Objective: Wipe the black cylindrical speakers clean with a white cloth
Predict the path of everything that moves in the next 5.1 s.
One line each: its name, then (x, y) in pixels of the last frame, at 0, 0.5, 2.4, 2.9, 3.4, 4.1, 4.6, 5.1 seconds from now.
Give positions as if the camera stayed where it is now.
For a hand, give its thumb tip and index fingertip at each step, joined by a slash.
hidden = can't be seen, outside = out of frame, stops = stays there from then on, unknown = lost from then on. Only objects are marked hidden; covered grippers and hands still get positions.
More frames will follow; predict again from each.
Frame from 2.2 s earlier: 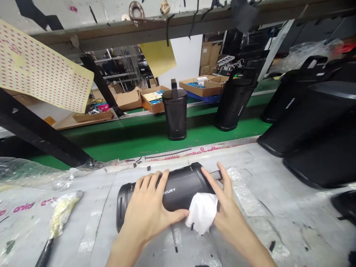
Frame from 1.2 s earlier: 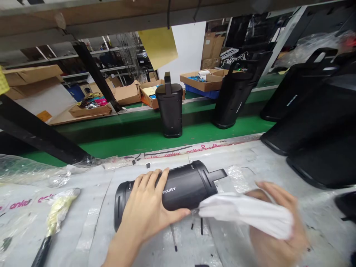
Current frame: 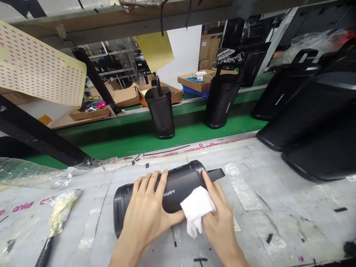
black cylindrical speaker: (165, 195) (164, 193) (168, 184) (171, 188) (174, 194) (175, 204) (190, 225) (180, 189)
white cloth: (197, 208) (196, 207) (190, 168) (203, 170) (218, 173) (172, 199) (236, 176) hidden
left hand: (177, 200)/(165, 170) (177, 201)/(165, 170) (114, 198)/(123, 192) unknown
right hand: (205, 199)/(204, 171) (205, 193)/(195, 170) (200, 183)/(185, 165) unknown

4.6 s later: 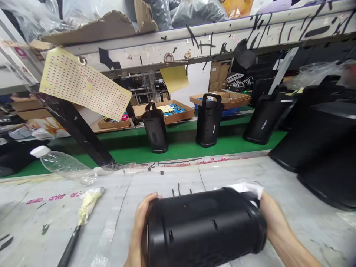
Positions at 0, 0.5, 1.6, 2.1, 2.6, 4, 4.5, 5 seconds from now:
black cylindrical speaker: (205, 226) (194, 195) (191, 201) (200, 204) (201, 186) (208, 217) (241, 212) hidden
white cloth: (248, 189) hidden (262, 200) (258, 181) (256, 159) (256, 189) hidden hidden
left hand: (144, 235)/(144, 192) (140, 198)/(155, 195) (143, 204)/(152, 195) (131, 226)/(151, 198) (144, 195)/(143, 176) (175, 260)/(147, 181) (186, 194)/(181, 160) (159, 177)/(161, 175)

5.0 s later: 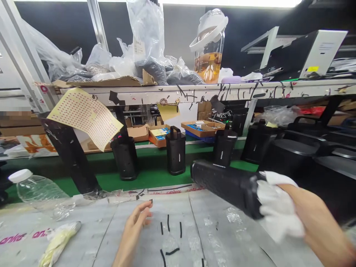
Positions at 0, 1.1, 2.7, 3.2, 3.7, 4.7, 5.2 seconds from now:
black cylindrical speaker: hidden (191, 151) (187, 147) (182, 151) (177, 158) (166, 159) (166, 159)
black cylindrical speaker: (176, 153) (176, 153) (176, 153) (176, 153) (176, 153) (164, 175) (149, 201)
white cloth: hidden (201, 144) (202, 154) (188, 164) (183, 179) (195, 172) (206, 165)
left hand: (148, 206)/(150, 204) (154, 213)/(156, 217) unknown

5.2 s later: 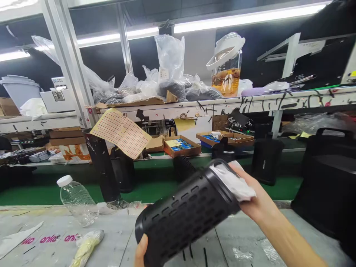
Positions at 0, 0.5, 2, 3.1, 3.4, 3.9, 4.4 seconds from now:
black cylindrical speaker: (188, 215) (213, 206) (195, 239) (216, 242) (215, 250) (206, 242) (201, 249)
white cloth: (234, 180) hidden (225, 220) (273, 228) (282, 240) (249, 215) (222, 229)

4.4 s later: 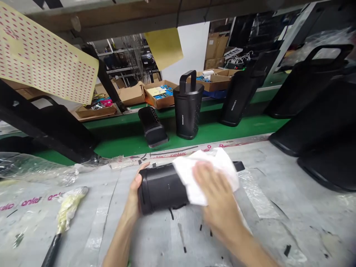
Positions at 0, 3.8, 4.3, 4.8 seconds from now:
black cylindrical speaker: (184, 185) (201, 188) (198, 186) (195, 183)
white cloth: (206, 174) hidden (211, 190) (279, 225)

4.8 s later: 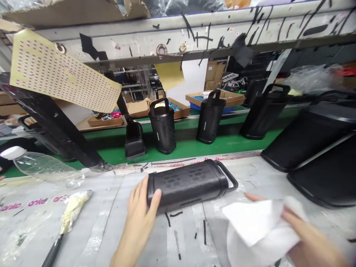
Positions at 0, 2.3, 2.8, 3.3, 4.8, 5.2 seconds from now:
black cylindrical speaker: (189, 185) (179, 189) (179, 189) (179, 189) (164, 174) (162, 176)
white cloth: (261, 228) (216, 208) (157, 188) (157, 188) (211, 150) (181, 178)
clear plastic bottle with white cap: (43, 168) (46, 160) (91, 173) (107, 172) (79, 164) (79, 164)
left hand: (157, 191)/(148, 176) (64, 157)/(26, 157) (97, 177)/(112, 166) (110, 178)/(110, 161) (151, 184)/(154, 179) (150, 186)/(154, 179)
right hand: (270, 200)/(243, 196) (214, 192)/(209, 187) (156, 171)/(149, 172) (158, 168)/(150, 166) (205, 151)/(204, 146) (186, 189)/(166, 175)

